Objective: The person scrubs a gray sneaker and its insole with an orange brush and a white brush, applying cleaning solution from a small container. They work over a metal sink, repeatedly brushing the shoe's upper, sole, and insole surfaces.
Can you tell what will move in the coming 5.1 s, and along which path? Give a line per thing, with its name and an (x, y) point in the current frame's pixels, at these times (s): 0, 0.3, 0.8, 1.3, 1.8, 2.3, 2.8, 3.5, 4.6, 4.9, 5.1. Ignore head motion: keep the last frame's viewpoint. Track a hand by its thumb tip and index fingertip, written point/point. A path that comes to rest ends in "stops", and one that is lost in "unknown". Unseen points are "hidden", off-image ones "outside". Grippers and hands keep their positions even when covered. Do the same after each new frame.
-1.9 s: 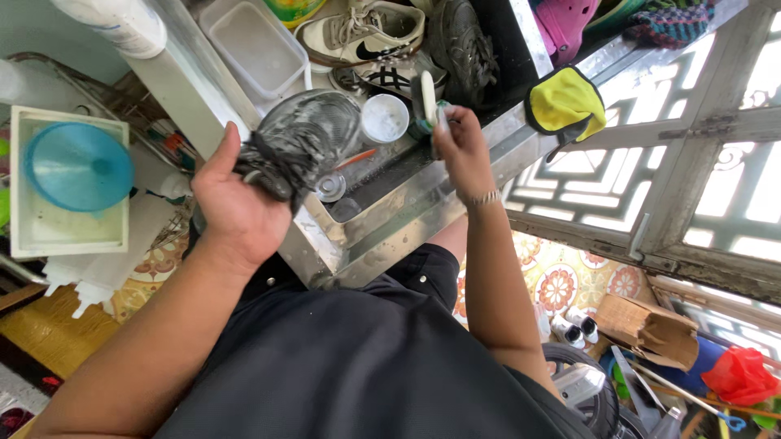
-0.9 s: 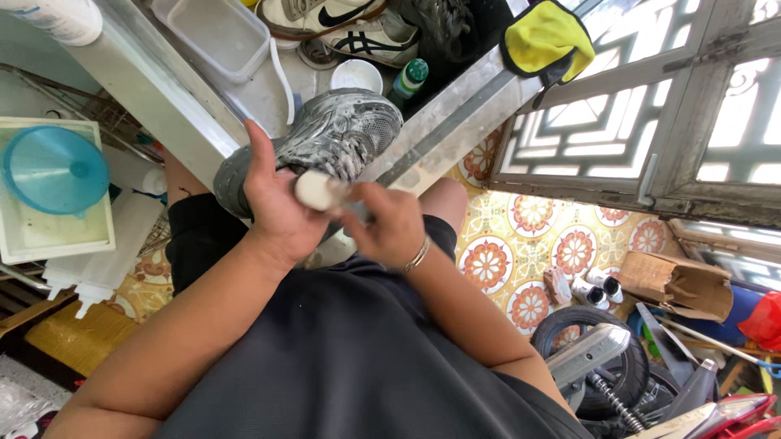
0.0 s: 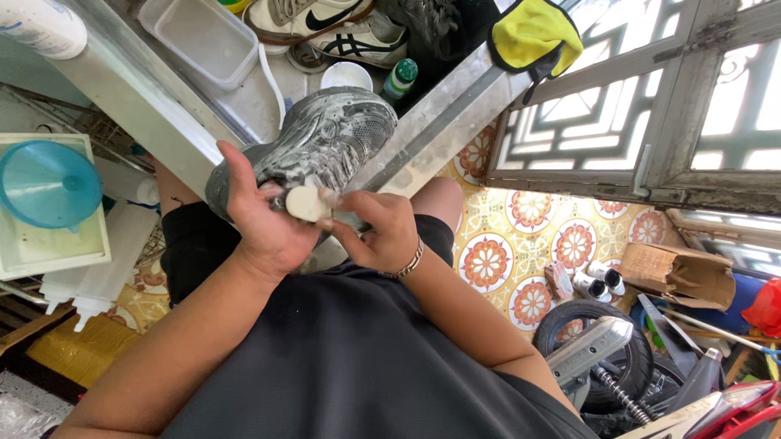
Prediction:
gray mesh sneaker: (311, 149) (308, 150) (301, 158) (259, 140) (219, 160) (280, 211) (284, 217) (279, 219) (287, 209) (288, 213) (285, 219)
white brush with gray grip: (320, 207) (315, 203) (365, 146) (397, 65) (382, 98) (366, 135) (357, 157) (326, 189) (367, 149) (366, 145) (348, 182)
left hand: (215, 139)/(319, 132) (217, 151)/(325, 147) (221, 166)/(311, 148) (254, 152)/(272, 137) (223, 174)/(207, 140) (314, 214)/(312, 151) (320, 208)/(329, 159) (322, 210)/(321, 167) (315, 206)/(322, 153) (313, 214)/(323, 163) (310, 227)/(324, 173)
right hand: (339, 210)/(350, 197) (336, 207)/(343, 189) (356, 169)/(367, 156) (396, 81)/(409, 67) (344, 95)/(350, 87) (372, 150)/(379, 130) (357, 169)/(374, 162) (344, 197)/(356, 184) (358, 162)/(370, 151) (357, 167)/(369, 155) (357, 191)/(369, 174)

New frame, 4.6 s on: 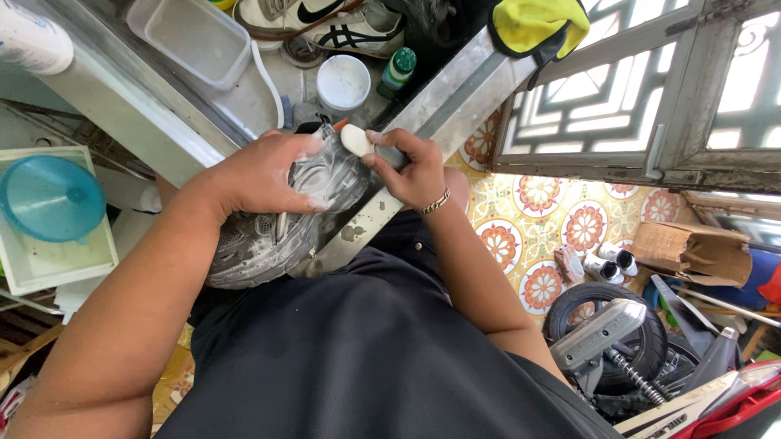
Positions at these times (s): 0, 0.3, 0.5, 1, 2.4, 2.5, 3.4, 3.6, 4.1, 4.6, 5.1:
gray mesh sneaker: (290, 213) (292, 218) (288, 224) (325, 149) (301, 167) (304, 165) (314, 179) (317, 172) (315, 175) (322, 181) (320, 184)
white brush with gray grip: (367, 146) (366, 143) (350, 183) (386, 74) (324, 209) (329, 199) (342, 183) (314, 225) (315, 190) (325, 168) (352, 183)
left hand: (318, 208)/(322, 153) (316, 217)/(323, 164) (315, 230)/(325, 174) (279, 187)/(307, 169) (340, 219)/(316, 179) (337, 223)/(321, 185) (335, 240)/(299, 196) (332, 247)/(311, 207) (344, 239)/(324, 174) (333, 239)/(290, 156) (341, 248)/(315, 183)
right hand: (359, 161)/(371, 148) (358, 166)/(370, 153) (360, 192)/(371, 173) (386, 91)/(399, 73) (337, 214)/(346, 196) (339, 206)/(351, 189) (342, 192)/(352, 178) (331, 222)/(342, 204) (325, 200)/(336, 181) (326, 200)/(339, 182) (342, 210)/(355, 194)

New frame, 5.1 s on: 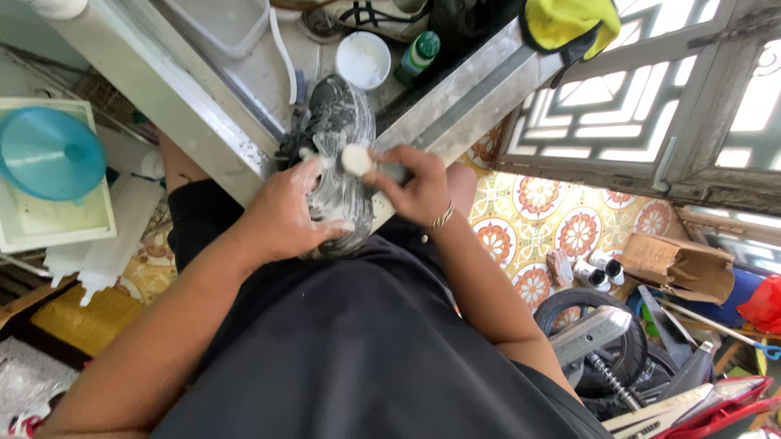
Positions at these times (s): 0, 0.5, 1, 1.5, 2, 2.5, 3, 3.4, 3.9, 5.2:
gray mesh sneaker: (334, 161) (336, 155) (332, 146) (331, 143) (327, 144) (335, 149) (330, 151) (372, 134) (337, 145) (322, 157)
white brush with gray grip: (367, 163) (386, 168) (376, 182) (356, 212) (374, 205) (393, 172) (391, 176) (421, 151) hidden hidden
left hand: (350, 229)/(329, 160) (358, 223)/(347, 156) (364, 220)/(357, 159) (351, 217)/(357, 158) (362, 214)/(355, 160) (366, 217)/(364, 170) (363, 219)/(353, 181) (349, 240)/(360, 225) (349, 248)/(361, 206) (329, 209)/(337, 202)
right hand: (355, 190)/(370, 175) (375, 185)/(392, 170) (377, 186)/(390, 172) (372, 210)/(382, 192) (377, 212)/(388, 196) (382, 193)/(396, 175) (385, 187)/(400, 174) (422, 171)/(402, 163) (388, 170)/(355, 176) (375, 180)/(349, 188)

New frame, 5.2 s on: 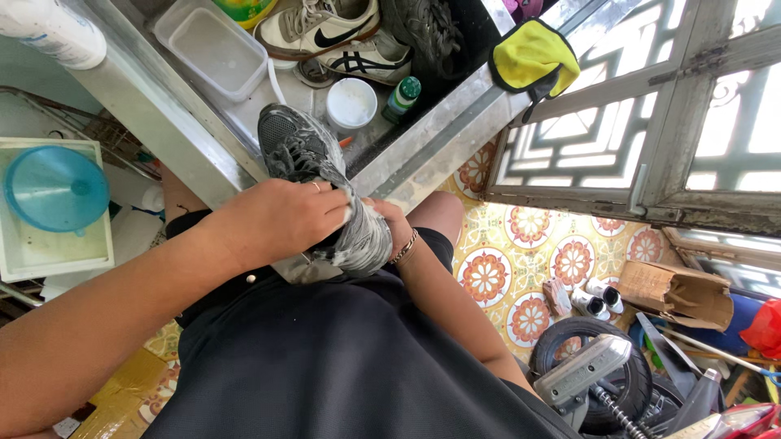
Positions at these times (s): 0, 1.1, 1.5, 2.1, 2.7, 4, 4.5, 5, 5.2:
gray mesh sneaker: (317, 177) (290, 122) (284, 130) stops
white brush with gray grip: hidden (296, 102) (307, 91) hidden hidden hidden hidden hidden hidden
gray insole: hidden (177, 179) (209, 187) (166, 169) (164, 172) (369, 182) (377, 160) (374, 160) (379, 154)
orange brush: (345, 143) (345, 143) (345, 143) (343, 144) (341, 145) (406, 135) (406, 122) (398, 121) (393, 140)
left hand: (322, 221)/(330, 215) (143, 220)/(117, 217) (179, 229)/(169, 220) (186, 220)/(171, 204) (182, 209)/(179, 197) (344, 206)/(353, 160) (351, 195)/(368, 163) (371, 194)/(378, 160) (372, 192)/(374, 164)
right hand: (368, 199)/(344, 207) (283, 136)/(313, 96) (301, 107)/(311, 103) (337, 156)/(337, 152) (360, 143)/(357, 124) (416, 156)/(417, 120) (418, 149)/(417, 110) (399, 141)/(402, 104) (405, 156)/(400, 120)

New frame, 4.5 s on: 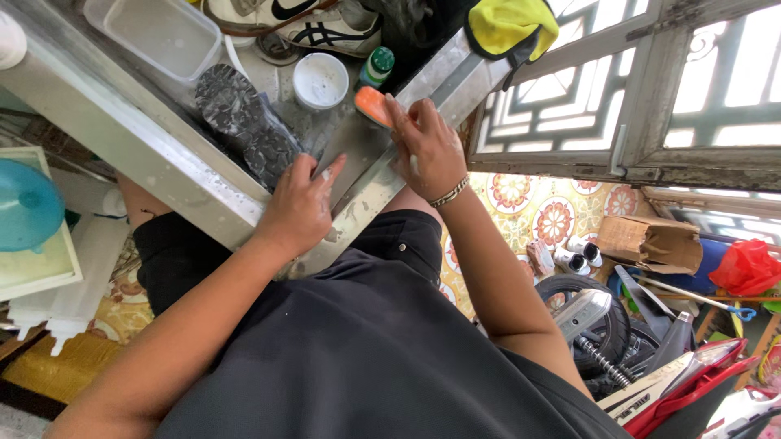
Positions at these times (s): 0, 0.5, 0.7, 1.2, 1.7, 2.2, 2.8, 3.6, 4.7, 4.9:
orange brush: (377, 110) (369, 109) (365, 129) (367, 123) (394, 102) (377, 129) (387, 131) (371, 149) (378, 116) (396, 99)
left hand: (327, 192)/(342, 156) (348, 188)/(351, 152) (349, 186)/(348, 156) (350, 187)/(351, 155) (349, 188)/(350, 153) (350, 188)/(341, 140) (350, 188)/(341, 134) (350, 186)/(342, 133) (348, 187)/(358, 155) (349, 189)/(359, 156)
right hand: (393, 138)/(388, 96) (371, 130)/(371, 91) (379, 145)/(371, 108) (379, 149)/(371, 110) (392, 128)/(391, 90) (387, 144)/(382, 107) (401, 144)/(381, 113) (389, 156)/(376, 125) (384, 143)/(381, 110) (392, 127)/(389, 90)

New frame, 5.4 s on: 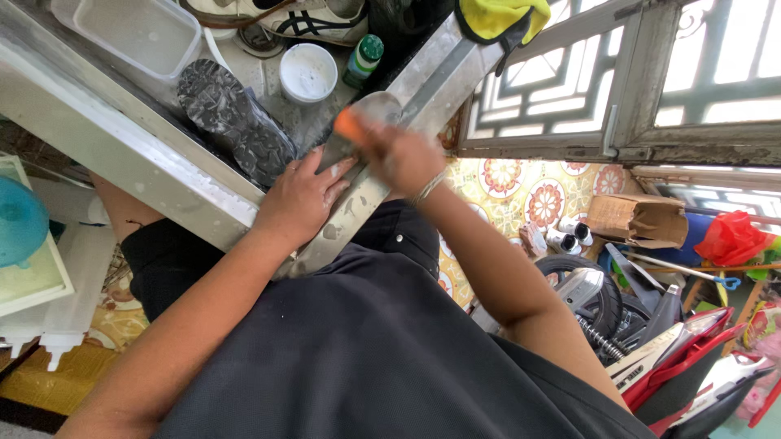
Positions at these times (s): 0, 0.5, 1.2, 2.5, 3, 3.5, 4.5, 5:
gray insole: (350, 139) (352, 139) (352, 147) (351, 145) (351, 146) (352, 146) (350, 144) (322, 133)
orange brush: (351, 127) (344, 128) (360, 133) (390, 111) (388, 116) (355, 161) (387, 114) (433, 54)
left hand: (345, 186)/(352, 161) (347, 186)/(355, 158) (346, 185)/(305, 126) (347, 183)/(322, 140) (347, 185)/(320, 140) (346, 185)/(321, 140) (344, 186)/(316, 145) (306, 167)/(292, 159)
right hand: (370, 134)/(362, 103) (358, 146)/(353, 110) (371, 147)/(364, 110) (389, 143)/(388, 103) (397, 134)/(389, 99) (385, 166)/(369, 138) (393, 142)/(383, 108) (422, 64)/(432, 23)

